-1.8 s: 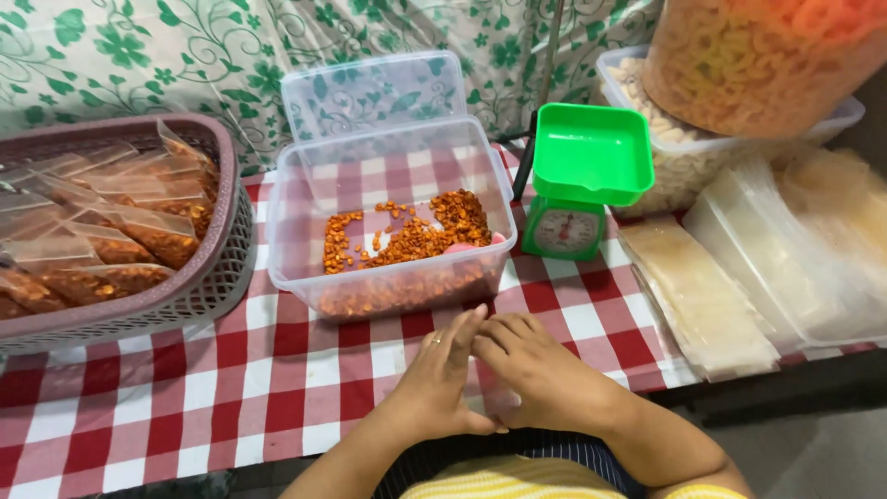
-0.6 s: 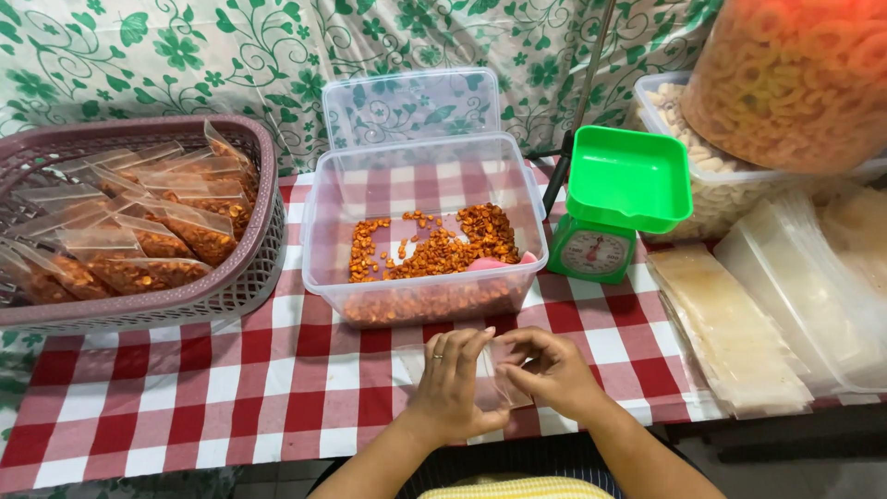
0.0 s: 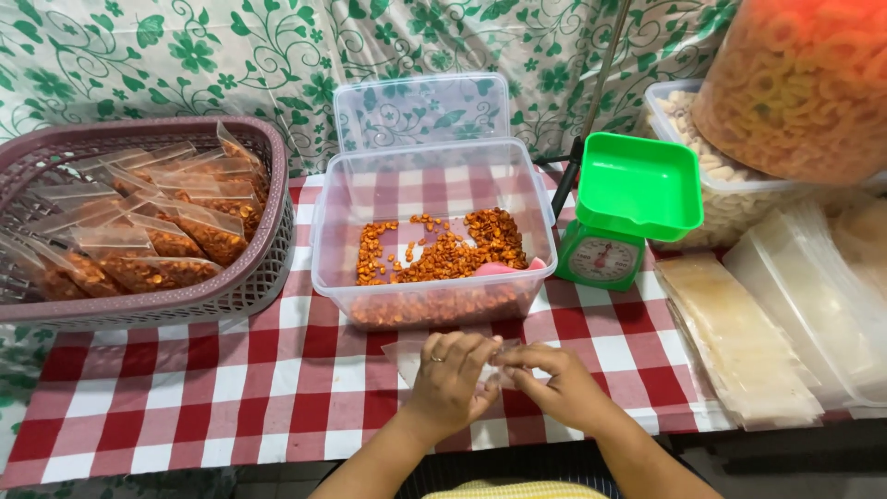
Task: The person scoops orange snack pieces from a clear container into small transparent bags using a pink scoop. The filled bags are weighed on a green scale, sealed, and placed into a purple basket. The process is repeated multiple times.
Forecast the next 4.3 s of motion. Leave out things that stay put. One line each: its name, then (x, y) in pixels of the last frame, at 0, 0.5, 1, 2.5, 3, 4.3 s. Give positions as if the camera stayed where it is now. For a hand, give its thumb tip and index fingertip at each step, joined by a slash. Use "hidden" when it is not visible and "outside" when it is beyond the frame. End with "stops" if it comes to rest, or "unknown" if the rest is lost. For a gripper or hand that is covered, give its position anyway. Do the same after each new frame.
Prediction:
small transparent plastic bag: (450, 365) (459, 371) (480, 371) (481, 355) (481, 355) (468, 361)
left hand: (493, 377)/(496, 342) (495, 384)/(511, 359) (467, 378)/(479, 355) (423, 371)/(413, 338) (418, 368)/(411, 340) (407, 366)/(402, 347)
right hand: (511, 372)/(492, 362) (490, 390)/(489, 381) (497, 396)/(488, 355) (514, 380)/(506, 342) (512, 380)/(503, 342) (502, 384)/(496, 347)

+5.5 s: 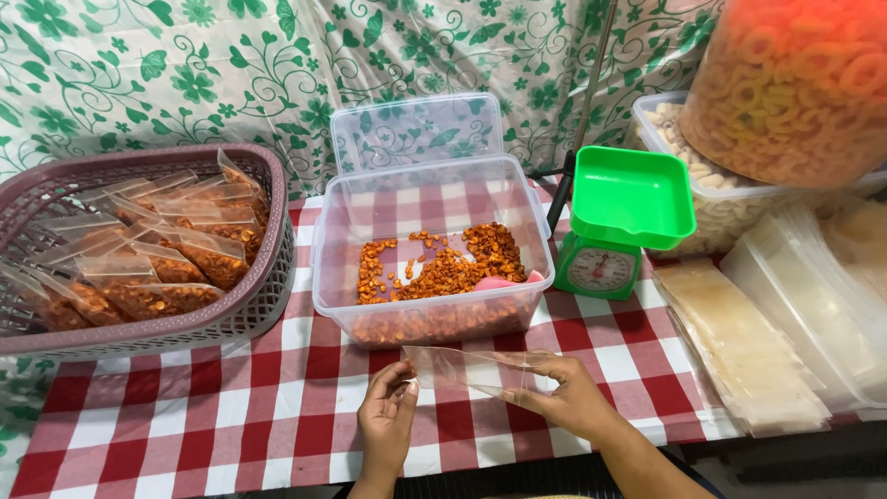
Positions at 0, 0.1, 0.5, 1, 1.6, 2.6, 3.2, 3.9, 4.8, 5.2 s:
left hand: (413, 385)/(407, 364) (413, 385)/(407, 364) (409, 383)/(409, 366) (402, 395)/(408, 382) (407, 394)/(400, 387) (408, 384)/(413, 387) (406, 386)/(407, 397) (405, 383)/(412, 385) (410, 386)/(412, 395) (408, 389)/(411, 400)
right hand: (503, 396)/(495, 358) (502, 396)/(495, 358) (501, 398)/(492, 359) (511, 400)/(497, 371) (508, 402)/(495, 375) (503, 402)/(491, 369) (503, 409)/(491, 371) (504, 407)/(492, 370) (511, 413)/(500, 371) (512, 414)/(500, 372)

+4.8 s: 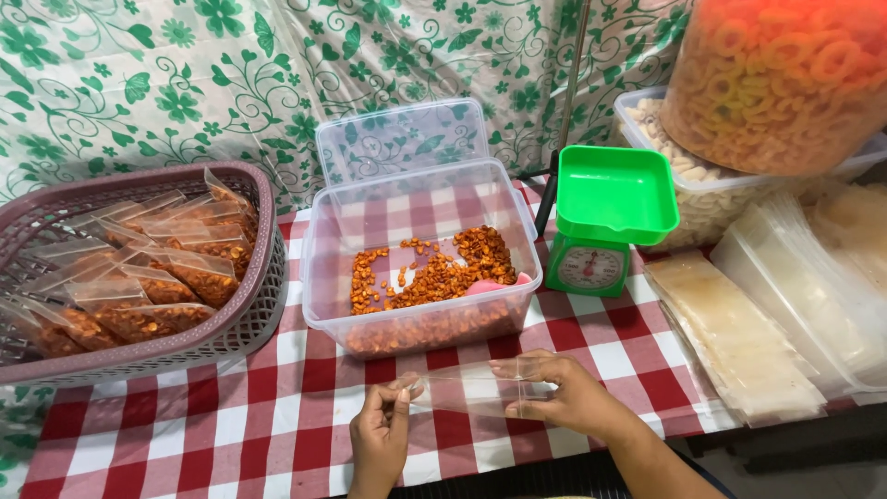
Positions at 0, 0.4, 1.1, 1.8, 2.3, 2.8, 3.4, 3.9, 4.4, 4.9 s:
left hand: (404, 394)/(408, 403) (403, 397)/(407, 408) (401, 401)/(398, 417) (397, 404)/(404, 399) (395, 405)/(398, 405) (399, 407)/(393, 418) (395, 408)/(401, 405) (407, 419)/(403, 405) (405, 417)/(402, 408) (399, 417)/(397, 405)

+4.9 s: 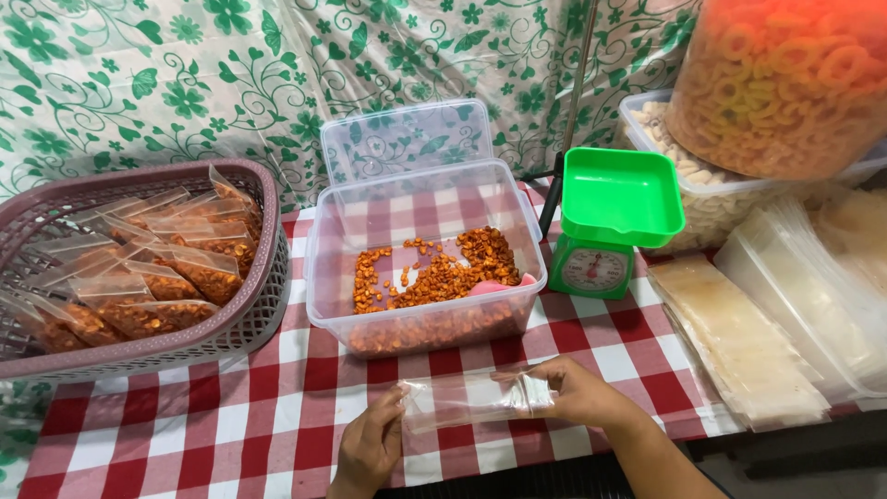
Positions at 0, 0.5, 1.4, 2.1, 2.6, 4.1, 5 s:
small transparent plastic bag: (474, 399) (467, 385) (466, 387) (262, 245) (346, 248) (339, 249) (421, 238)
pink plastic scoop: (496, 287) (496, 287) (496, 287) (496, 287) (475, 288) (440, 283) (464, 189)
left hand: (402, 416)/(400, 405) (476, 427)/(451, 388) (486, 405)/(476, 357) (331, 267)/(234, 209) (381, 256)/(334, 225) (376, 250)/(322, 228) (444, 264)/(408, 217)
right hand: (513, 418)/(499, 390) (499, 408)/(486, 370) (507, 393)/(488, 382) (484, 257)/(477, 240) (496, 278)/(497, 281) (455, 264)/(445, 264) (506, 156)/(501, 170)

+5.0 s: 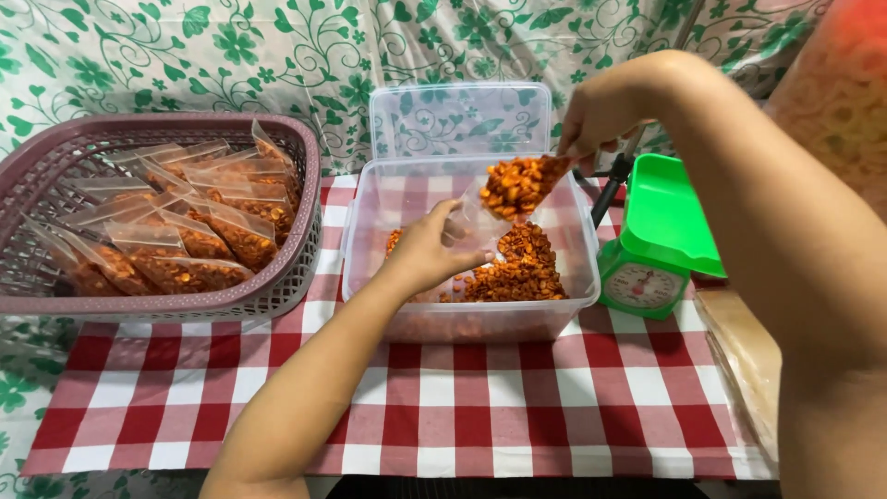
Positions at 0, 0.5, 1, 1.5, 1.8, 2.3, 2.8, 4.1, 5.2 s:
small transparent plastic bag: (471, 229) (466, 222) (447, 223) (385, 234) (378, 232) (378, 233) (371, 235) (441, 227) (391, 243)
pink plastic scoop: (527, 183) (508, 169) (479, 135) (447, 240) (433, 280) (462, 291) (478, 227) (465, 153) (457, 289)
left hand: (494, 260)/(459, 203) (498, 246)/(464, 197) (480, 238)/(442, 191) (422, 242)/(374, 202) (414, 236)/(362, 197) (414, 238)/(360, 201) (398, 220)/(358, 193) (475, 239)/(440, 199) (422, 244)/(380, 213)
right hand: (579, 153)/(568, 167) (547, 122)/(562, 153) (501, 110)/(502, 112) (467, 224)/(465, 222) (448, 271)/(442, 273) (483, 271)/(467, 277) (521, 205)/(507, 208) (514, 105)/(519, 112) (484, 268)/(470, 267)

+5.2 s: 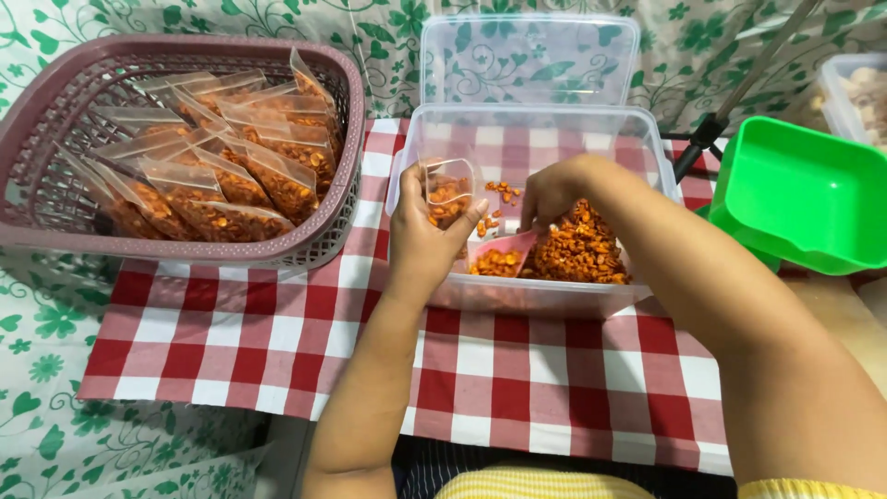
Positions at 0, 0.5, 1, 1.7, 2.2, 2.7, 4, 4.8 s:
small transparent plastic bag: (448, 202) (461, 202) (492, 184) (460, 195) (508, 331) (540, 349) (552, 345) (561, 362)
pink plastic scoop: (504, 254) (551, 124) (519, 93) hidden hidden hidden (640, 272) (640, 272)
left hand: (484, 207)/(438, 168) (500, 212)/(455, 169) (528, 201)/(486, 161) (525, 219)/(452, 140) (548, 365)/(519, 297) (568, 381)/(546, 327) (566, 368)/(542, 319) (580, 398)/(574, 335)
right hand: (538, 235)/(522, 232) (633, 102)/(605, 105) (587, 44)/(573, 48) (572, 227)/(570, 227) (602, 245)/(578, 230) (604, 243)/(588, 235) (570, 370)/(577, 361) (584, 388)/(597, 360)

